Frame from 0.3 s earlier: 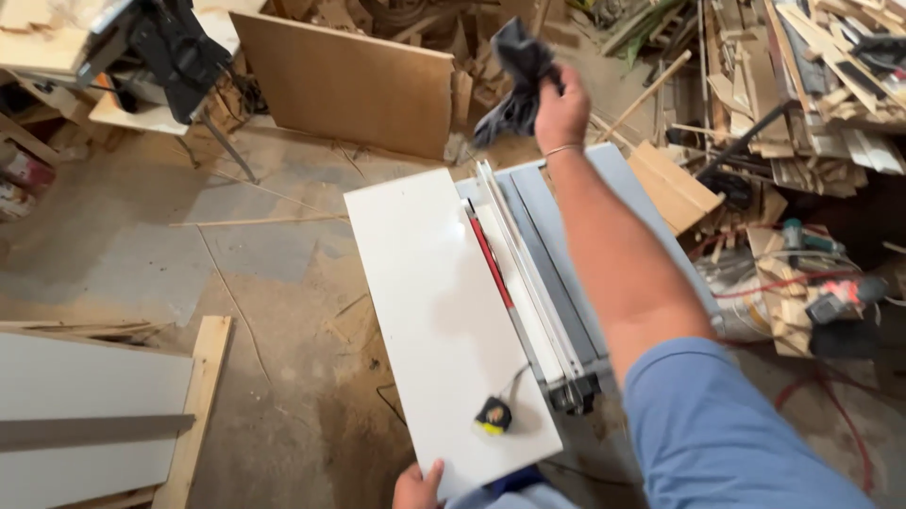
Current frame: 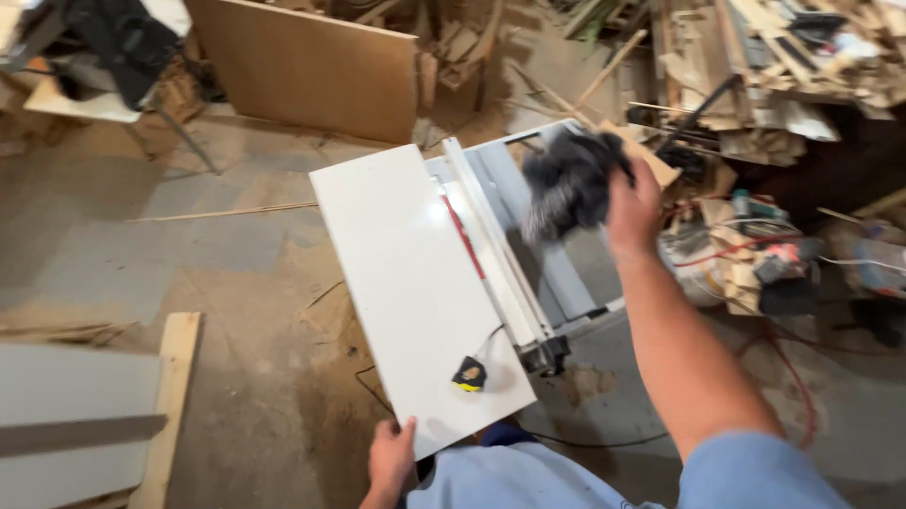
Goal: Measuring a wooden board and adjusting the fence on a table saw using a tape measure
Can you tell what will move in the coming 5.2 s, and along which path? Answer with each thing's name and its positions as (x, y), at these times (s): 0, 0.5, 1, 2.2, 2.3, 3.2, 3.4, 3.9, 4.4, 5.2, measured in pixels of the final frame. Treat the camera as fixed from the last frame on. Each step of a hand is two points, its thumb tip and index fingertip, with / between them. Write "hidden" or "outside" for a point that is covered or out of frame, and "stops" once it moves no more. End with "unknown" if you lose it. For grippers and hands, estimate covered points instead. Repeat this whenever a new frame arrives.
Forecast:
dark gray rag: (571, 181) (676, 241) (634, 246) (638, 252) stops
narrow white strip: (488, 262) (488, 262) (488, 262) (484, 253) (483, 254) (451, 290) (445, 295) (421, 264) (398, 304) (376, 323)
black and yellow tape measure: (470, 375) (479, 372) (470, 363) (422, 353) stops
left hand: (412, 419)/(402, 427) (489, 401)/(469, 353) (476, 373)/(459, 343) (363, 482)/(347, 471) (365, 478)/(351, 473) (414, 418)/(415, 425) (406, 420)/(412, 431) (389, 406)/(383, 412) (380, 294)/(382, 293) (351, 286)/(371, 281)
right hand: (614, 167)/(610, 161) (719, 200)/(713, 190) (623, 251)/(638, 228) (529, 314)/(511, 282) (528, 320)/(516, 300) (504, 359)/(489, 332) (495, 362)/(498, 329) (492, 347)/(506, 319) (467, 390)/(443, 356) (400, 395)/(402, 382)

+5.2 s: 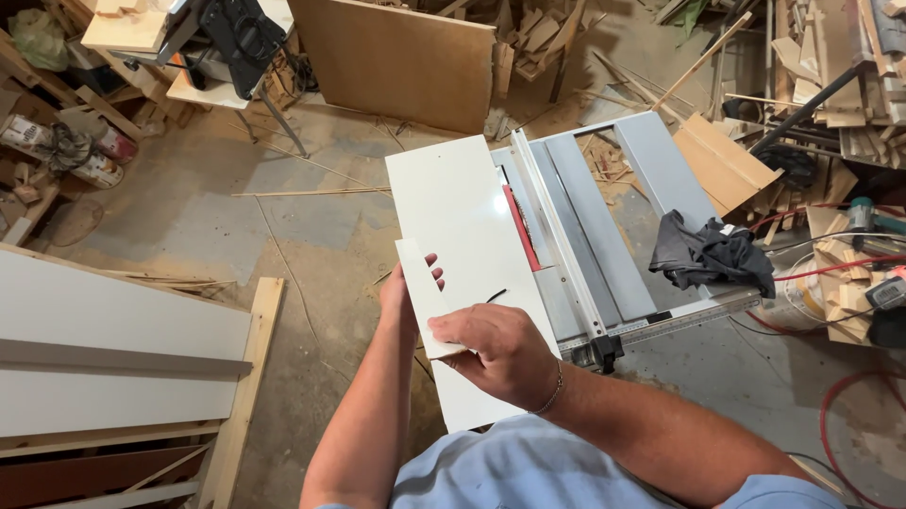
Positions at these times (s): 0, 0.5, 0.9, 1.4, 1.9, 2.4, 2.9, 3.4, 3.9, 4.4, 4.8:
narrow white strip: (425, 294) (422, 294) (422, 295) (457, 293) (543, 242) (537, 220) (542, 232) stops
left hand: (408, 260)/(426, 257) (413, 265)/(429, 263) (409, 266)/(429, 265) (429, 264)/(438, 263) (552, 280)/(553, 275) (541, 273)/(543, 268) (557, 270)/(551, 261) (564, 281)/(557, 251) (570, 333)/(571, 300) (562, 320)/(567, 304) (562, 319)/(567, 305)
right hand: (433, 352)/(436, 341) (426, 340)/(427, 331) (425, 340)/(426, 330) (519, 368)/(507, 359) (584, 314)/(569, 293) (579, 305)/(568, 287) (586, 316)/(578, 299) (625, 377)/(624, 386) (599, 382)/(601, 385) (603, 372)/(611, 398) (592, 337)/(609, 324)

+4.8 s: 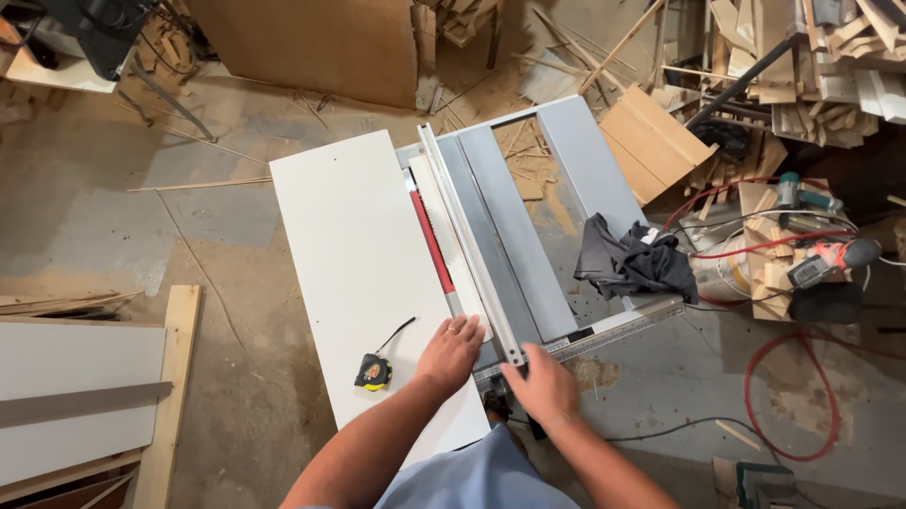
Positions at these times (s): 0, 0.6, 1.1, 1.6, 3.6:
dark gray rag: (633, 262) (633, 262) (633, 262) (633, 262) (667, 200)
narrow white strip: (449, 247) (449, 244) (446, 246) (445, 248) (357, 223)
table saw fence: (471, 247) (487, 238) (522, 229) (573, 209) (584, 207)
left hand: (475, 346)/(483, 327) (468, 352)/(477, 328) (468, 356)/(478, 327) (470, 357)/(477, 326) (365, 274)/(349, 281)
right hand: (505, 367)/(524, 348) (519, 347)/(534, 342) (559, 331)/(572, 332) (607, 312)/(630, 313) (669, 220)/(676, 204)

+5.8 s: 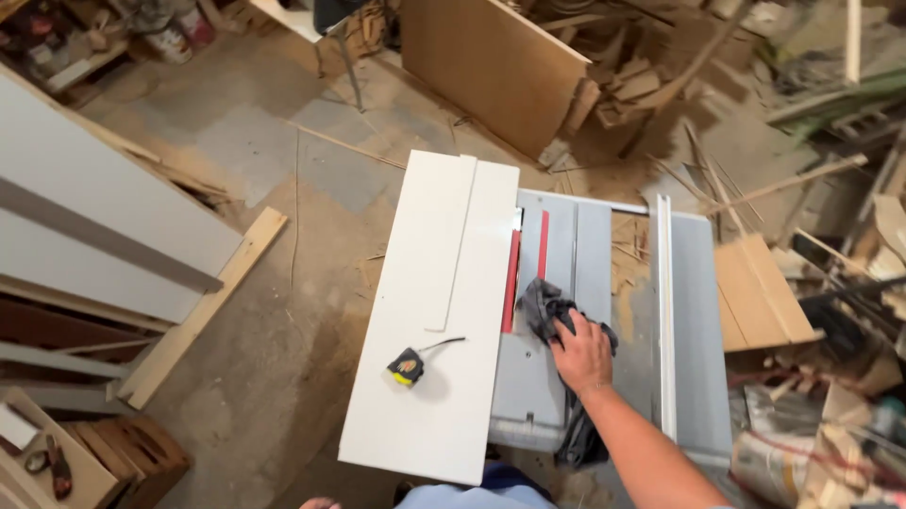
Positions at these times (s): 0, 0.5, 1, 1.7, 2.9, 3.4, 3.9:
dark gray rag: (559, 322) (587, 232) (471, 171) (454, 255) stops
right hand: (552, 342)/(556, 323) (591, 163)/(596, 172) (508, 179)/(507, 195) (436, 366)/(441, 333) unknown

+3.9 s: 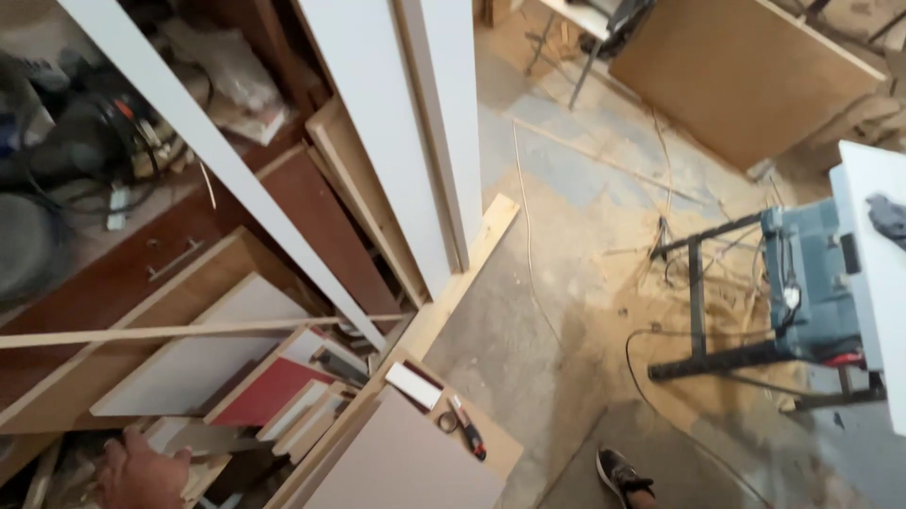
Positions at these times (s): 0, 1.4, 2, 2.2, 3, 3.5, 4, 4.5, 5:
dark gray rag: (889, 219) (889, 219) (889, 219) (889, 219) (889, 219) (882, 266) outside (894, 313) (903, 58)
long pale board: (191, 436) outside (676, 313) (761, 373) (898, 237) outside (838, 265) (827, 207) (829, 280)
right hand: outside/(784, 499) (668, 487)/(663, 471) outside outside outside outside outside outside outside

